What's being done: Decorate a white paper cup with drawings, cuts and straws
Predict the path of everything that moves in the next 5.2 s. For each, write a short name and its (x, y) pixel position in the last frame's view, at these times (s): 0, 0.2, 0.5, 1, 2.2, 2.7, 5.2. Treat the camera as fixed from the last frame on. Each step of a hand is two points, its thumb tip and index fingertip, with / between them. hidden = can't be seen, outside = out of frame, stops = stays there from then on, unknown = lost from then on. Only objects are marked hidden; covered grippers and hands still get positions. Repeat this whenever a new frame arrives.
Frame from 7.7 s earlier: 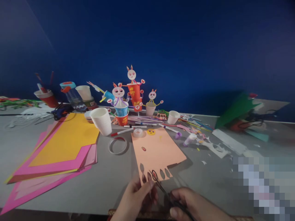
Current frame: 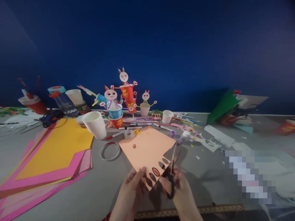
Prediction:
black-handled scissors: (171, 173) (171, 172) (172, 169) (173, 168) (162, 144) (157, 139) (159, 142)
peach paper sheet: (148, 152) (149, 152) (148, 152) (146, 151) (143, 155) stops
red-and-black paper ear cutout: (156, 172) (156, 172) (156, 172) (160, 173) (147, 144) (144, 140) (146, 146)
left hand: (147, 168)/(148, 171) (146, 168)/(148, 172) (147, 168)/(148, 172) (145, 167)/(145, 171) (123, 132)/(124, 133) (116, 94)/(117, 98) unknown
right hand: (158, 176)/(162, 168) (157, 175)/(160, 168) (157, 173)/(161, 169) (160, 172)/(165, 170) (150, 147)/(154, 146) (147, 143)/(152, 143) (148, 147)/(153, 146)

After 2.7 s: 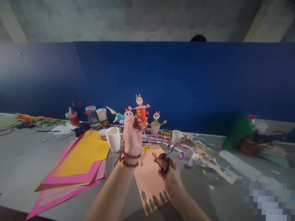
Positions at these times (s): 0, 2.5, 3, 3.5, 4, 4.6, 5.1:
black-handled scissors: (167, 157) (169, 159) (167, 160) (170, 158) (168, 162) (163, 166) (151, 173)
red-and-black paper ear cutout: (155, 156) (157, 161) (155, 163) (159, 157) (155, 162) (151, 166) (146, 159)
right hand: (158, 159)/(162, 160) (158, 163)/(163, 163) (157, 164)/(162, 163) (161, 158)/(165, 160) (157, 163)/(161, 163) (152, 169)/(157, 168) (144, 178)/(147, 184)

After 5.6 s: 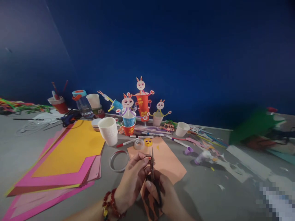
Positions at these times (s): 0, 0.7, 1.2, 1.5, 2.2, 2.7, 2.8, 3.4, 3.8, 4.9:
black-handled scissors: (153, 175) (153, 174) (154, 172) (153, 172) (154, 172) (158, 172) (156, 172) (155, 173) (156, 173) hidden
right hand: (146, 180)/(144, 181) (147, 180)/(146, 182) (148, 179)/(146, 181) (148, 178)/(146, 180) (148, 180)/(153, 185) (149, 177)/(160, 182) (148, 179)/(160, 183) (147, 182)/(159, 184) (148, 180)/(157, 186) unknown

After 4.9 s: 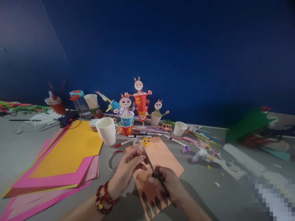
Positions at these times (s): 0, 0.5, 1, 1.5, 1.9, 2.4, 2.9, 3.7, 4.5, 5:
black-handled scissors: hidden (164, 162) (162, 165) (163, 163) (163, 163) (158, 167) (153, 173) (155, 173) (153, 170) (154, 171)
red-and-black paper ear cutout: (143, 157) (150, 167) (153, 173) (153, 172) (154, 170) (146, 159) stops
left hand: (146, 157)/(143, 158) (151, 169)/(150, 169) (149, 175)/(152, 177) (149, 174)/(151, 175) (152, 173)/(151, 173) (147, 159)/(147, 162) stops

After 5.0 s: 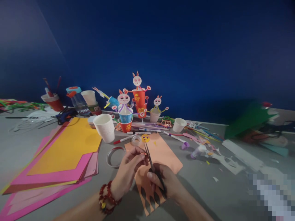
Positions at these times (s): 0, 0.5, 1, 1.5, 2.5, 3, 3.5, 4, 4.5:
black-handled scissors: (152, 167) (152, 167) (152, 167) (152, 167) (152, 167) (163, 157) (177, 153) (186, 149) (165, 158)
red-and-black paper ear cutout: (144, 154) (144, 154) (146, 156) (146, 156) (145, 156) (146, 155) (148, 157) (134, 140) (137, 143)
left hand: (147, 155)/(143, 157) (146, 154)/(143, 156) (148, 158)/(144, 159) (147, 157)/(144, 160) (147, 157)/(144, 160) (148, 157)/(145, 160) (148, 156)/(147, 160) (135, 142)/(135, 141) (138, 144)/(137, 145)
right hand: (145, 173)/(151, 178) (144, 174)/(151, 178) (144, 175)/(152, 178) (145, 175)/(153, 177) (145, 175)/(154, 179) (154, 161)/(158, 166) (166, 151)/(166, 155) (176, 146)/(176, 151) (157, 158)/(168, 166)

